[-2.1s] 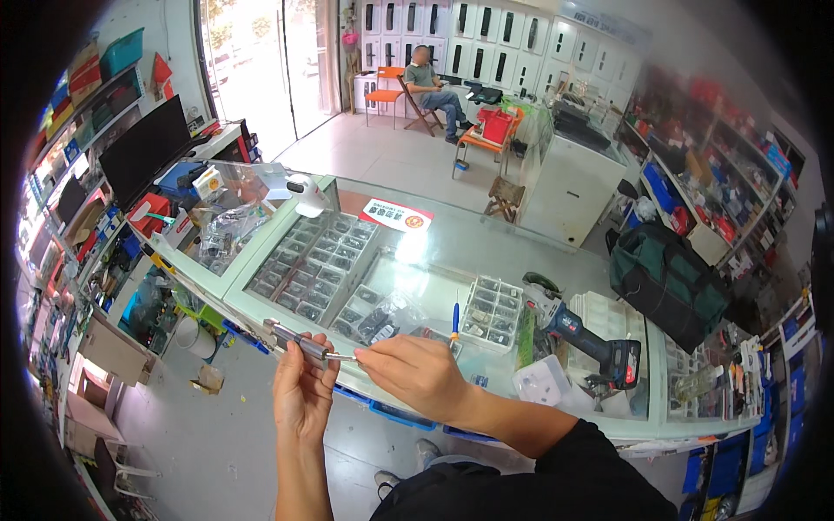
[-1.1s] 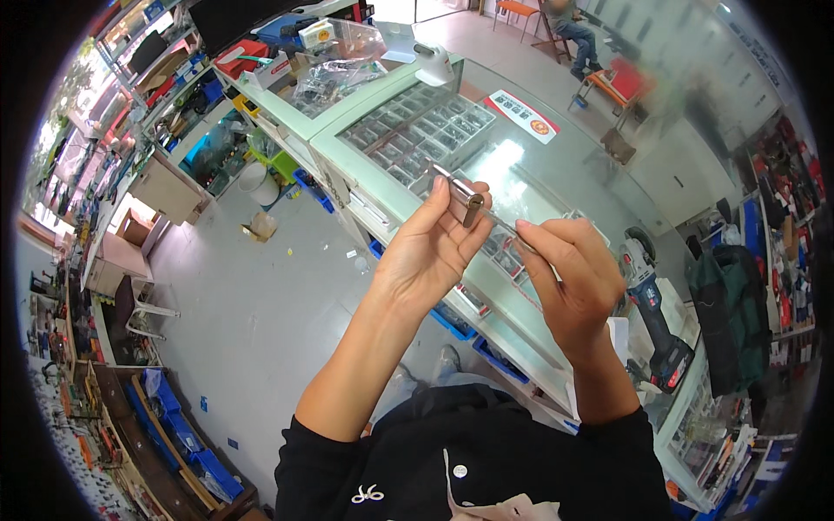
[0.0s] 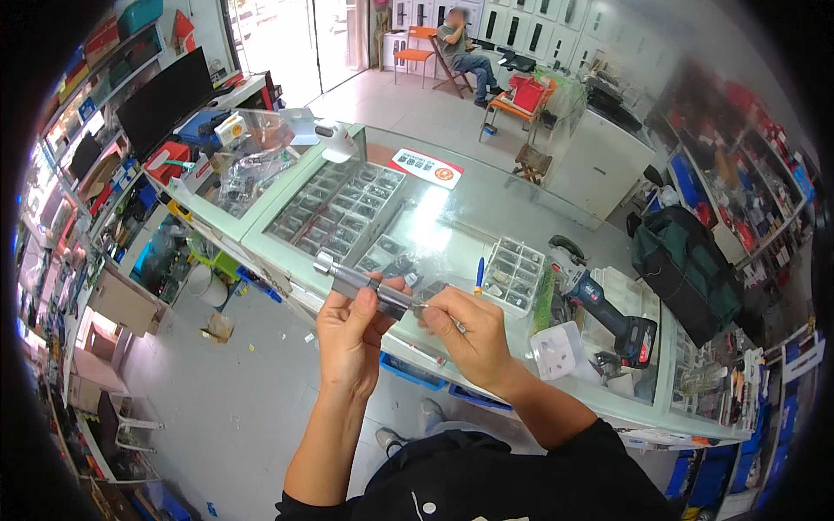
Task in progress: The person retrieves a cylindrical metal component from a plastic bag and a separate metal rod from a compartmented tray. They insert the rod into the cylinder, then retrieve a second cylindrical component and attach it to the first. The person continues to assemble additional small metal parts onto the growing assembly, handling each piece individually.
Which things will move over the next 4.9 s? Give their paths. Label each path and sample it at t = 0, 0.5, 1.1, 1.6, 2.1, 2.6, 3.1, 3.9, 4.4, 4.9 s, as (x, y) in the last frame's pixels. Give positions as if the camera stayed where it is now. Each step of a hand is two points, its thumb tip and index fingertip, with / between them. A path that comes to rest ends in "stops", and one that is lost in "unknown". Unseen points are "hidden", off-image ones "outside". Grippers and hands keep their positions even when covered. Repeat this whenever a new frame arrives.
silver lock cylinder with thumb knob: (367, 288) (405, 281) (559, 377) (663, 470) (698, 499) (736, 477) (745, 418) (745, 404) (749, 398) (749, 398)
silver key: (421, 307) (450, 313) (553, 421) (643, 499) (677, 517) (726, 491) (736, 460) (745, 417) stops
plain silver lock cylinder: hidden hidden hidden hidden hidden hidden hidden (747, 376) (765, 383) (767, 398)
left hand: (368, 287)/(377, 274) (416, 287)/(415, 273) (554, 391)/(570, 376) (658, 477)/(666, 473) (700, 500)/(698, 501) (738, 477)/(736, 482) (745, 417)/(744, 422) (747, 406)/(743, 401) stops
right hand: (427, 314)/(427, 312) (459, 314)/(442, 320) (562, 414)/(546, 435) (651, 496)/(638, 506) (684, 514)/(677, 509) (729, 492)/(725, 491) (750, 438)/(747, 436) (747, 379)/(748, 376) (769, 382)/(765, 377) (770, 397)/(767, 391)

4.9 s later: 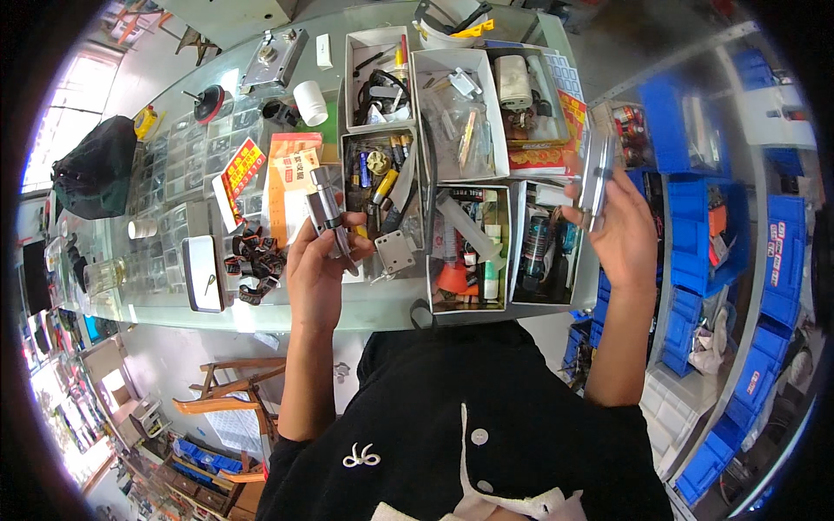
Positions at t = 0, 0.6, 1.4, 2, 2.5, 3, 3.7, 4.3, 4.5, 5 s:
silver lock cylinder with thumb knob: (327, 212) (329, 200) (319, 193) (345, 185) (238, 201) (207, 183) (203, 168) (203, 131) (203, 128) (218, 116)
silver key: (352, 264) (349, 253) (352, 248) (371, 246) (319, 241) (258, 235) (255, 195) (247, 143) (249, 144) (277, 181)
plain silver lock cylinder: (594, 178) (532, 246) (541, 238) (532, 232) (529, 236) (527, 239) (524, 239) (527, 237) (530, 221) hidden
left hand: (328, 234)/(335, 198) (324, 212)/(340, 190) (321, 205)/(337, 183) (290, 179)/(363, 156) (247, 227)/(249, 175) (184, 197)/(213, 147) (181, 175)/(203, 136) (192, 145)/(200, 111) (194, 140)/(203, 109) (246, 152)/(224, 113)
right hand: (607, 180)/(584, 147) (557, 226)/(514, 203) (554, 228)/(534, 193) (549, 228)/(529, 191) (543, 227)/(524, 193) (539, 231)/(522, 197) (534, 231)/(519, 196) (537, 230)/(522, 198) (533, 213)/(527, 173) (458, 137)/(458, 115)

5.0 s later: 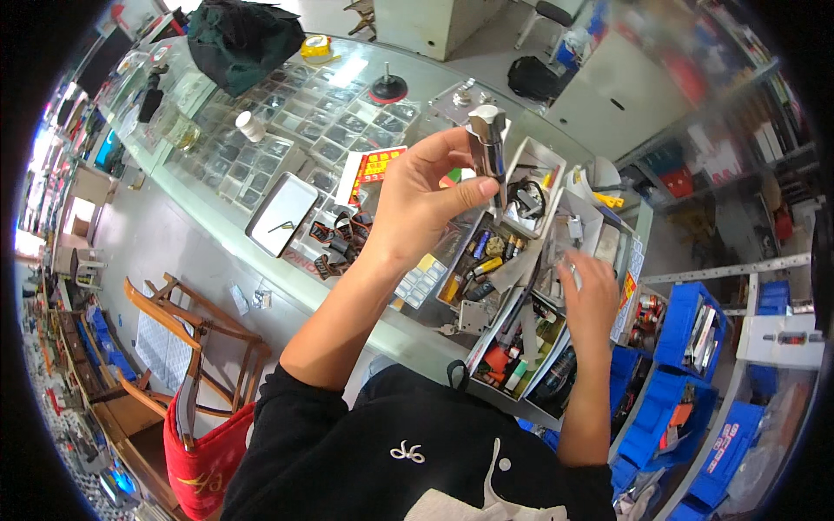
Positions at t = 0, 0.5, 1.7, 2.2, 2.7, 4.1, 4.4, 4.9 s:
silver lock cylinder with thumb knob: (489, 146) (557, 252) (571, 226) (582, 226) (584, 227) (567, 241) (555, 238) (520, 263)
silver key: (474, 218) (500, 284) (573, 155) (590, 150) (598, 154) (570, 180) (550, 174) (507, 199)
left hand: (493, 189)/(488, 147) (545, 222)/(569, 207) (589, 235)/(583, 200) (601, 236)/(594, 208) (600, 245)/(590, 216) (558, 246)/(571, 227) (548, 247)/(558, 234) (508, 259)/(519, 244)
right hand: (566, 267)/(573, 253) (614, 235)/(591, 224) (582, 272)/(554, 267) (592, 270)/(557, 283) (580, 284)/(563, 266) (589, 287)/(552, 278) (567, 293)/(547, 290) (548, 297)/(517, 311)

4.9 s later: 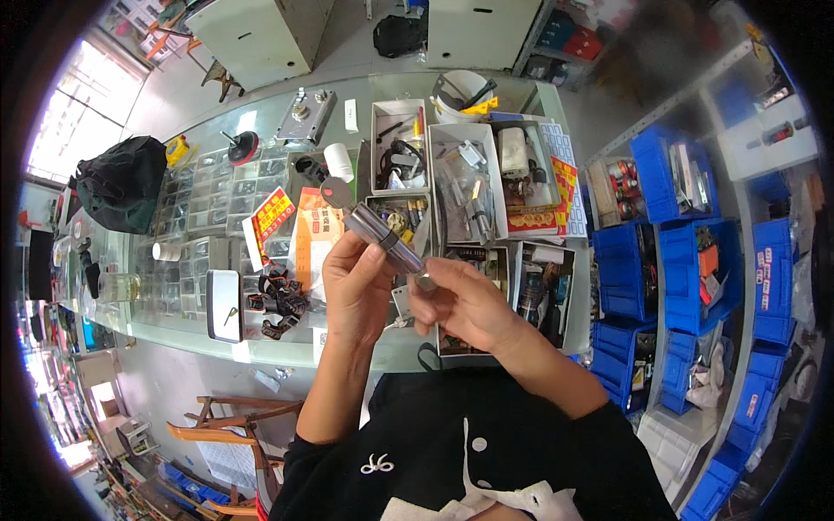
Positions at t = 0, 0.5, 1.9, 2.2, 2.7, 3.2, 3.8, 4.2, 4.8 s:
silver lock cylinder with thumb knob: (388, 241) (401, 251) (424, 220) (434, 221) (441, 221) (438, 227) (420, 228) stops
silver key: (338, 194) (359, 207) (379, 162) hidden hidden hidden (449, 269) (480, 251) (483, 246)
left hand: (373, 246)/(381, 222) (384, 255)/(393, 238) (412, 229)/(427, 214) (414, 223)/(429, 216) (421, 223)/(432, 208) (418, 227)/(433, 215) (406, 228)/(418, 206) stops
right hand: (439, 255)/(415, 287) (441, 257)/(428, 294) (465, 268)/(463, 291) (460, 260)/(454, 274) (468, 257)/(471, 263) (455, 275)/(466, 267) (459, 276)/(457, 268) (471, 258)/(481, 234) (487, 242)/(475, 251)

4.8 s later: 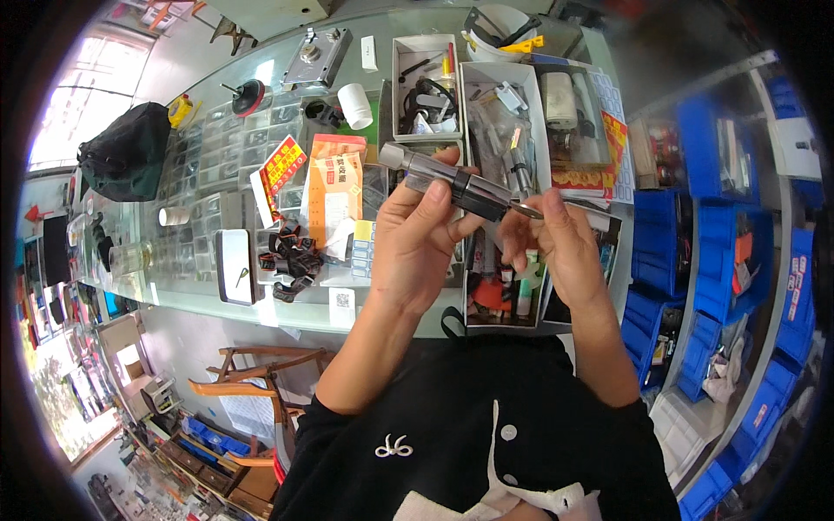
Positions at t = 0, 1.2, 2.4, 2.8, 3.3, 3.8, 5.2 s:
silver lock cylinder with thumb knob: (451, 181) (353, 134) (425, 151) (456, 162) (458, 171) (473, 155) (459, 169)
silver key: (526, 210) (540, 234) (502, 228) (512, 225) (526, 232) (529, 227) (511, 233)
left hand: (437, 183)/(452, 156) (330, 135)/(361, 107) (403, 153)/(435, 129) (447, 167)/(469, 131) (490, 200)/(480, 138) (507, 200)/(496, 132) (474, 190)/(482, 159)
right hand: (532, 206)/(516, 214) (559, 231)/(553, 277) (525, 221)/(525, 275) (532, 212)/(518, 258) (529, 207)/(533, 260) (527, 208)/(545, 262) (528, 211)/(526, 265)

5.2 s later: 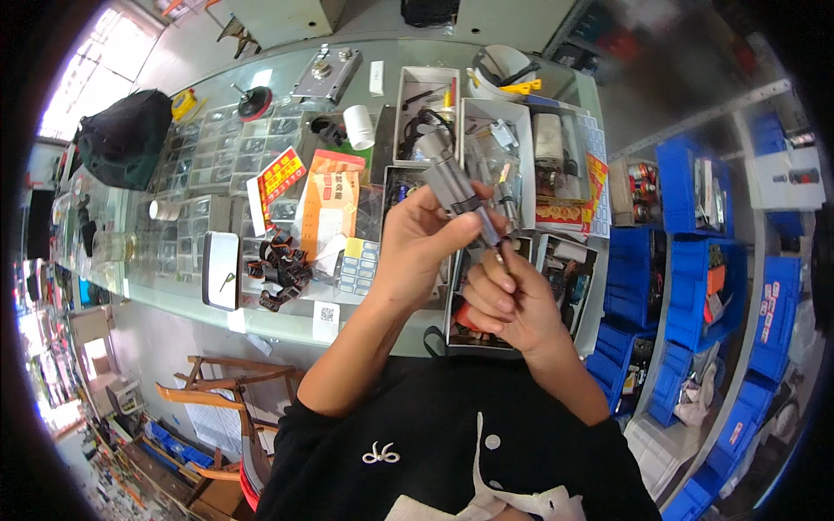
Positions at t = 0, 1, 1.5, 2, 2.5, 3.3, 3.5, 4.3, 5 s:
silver lock cylinder with thumb knob: (460, 195) (488, 280) (650, 255) (429, 277) (424, 241) (411, 243) (414, 245) (483, 203) (406, 261)
silver key: (500, 257) hidden hidden (465, 321) (457, 293) (437, 296) (437, 298) (504, 282) (455, 317)
cream plastic device: (547, 139) (547, 139) (547, 139) (547, 139) (585, 159) (490, 203) stops
long steel lock cylinder with key: hidden hidden hidden hidden hidden (553, 147) (553, 147) (509, 176) (440, 233)
left hand: (473, 215)/(480, 189) (506, 299)/(520, 270) (504, 262)/(488, 209) (403, 239)/(434, 253) (427, 218)/(443, 213) (445, 237)/(433, 215) (442, 237)/(433, 217) (541, 208)/(528, 201) (450, 246)/(448, 237)
right hand: (516, 238)/(512, 286) (494, 308)/(495, 279) (635, 281)/(637, 267) (581, 164)/(566, 141) (609, 160)/(594, 145) (541, 211)/(532, 187) (566, 160)/(553, 145) (580, 225)/(580, 201) (510, 262)/(511, 246)

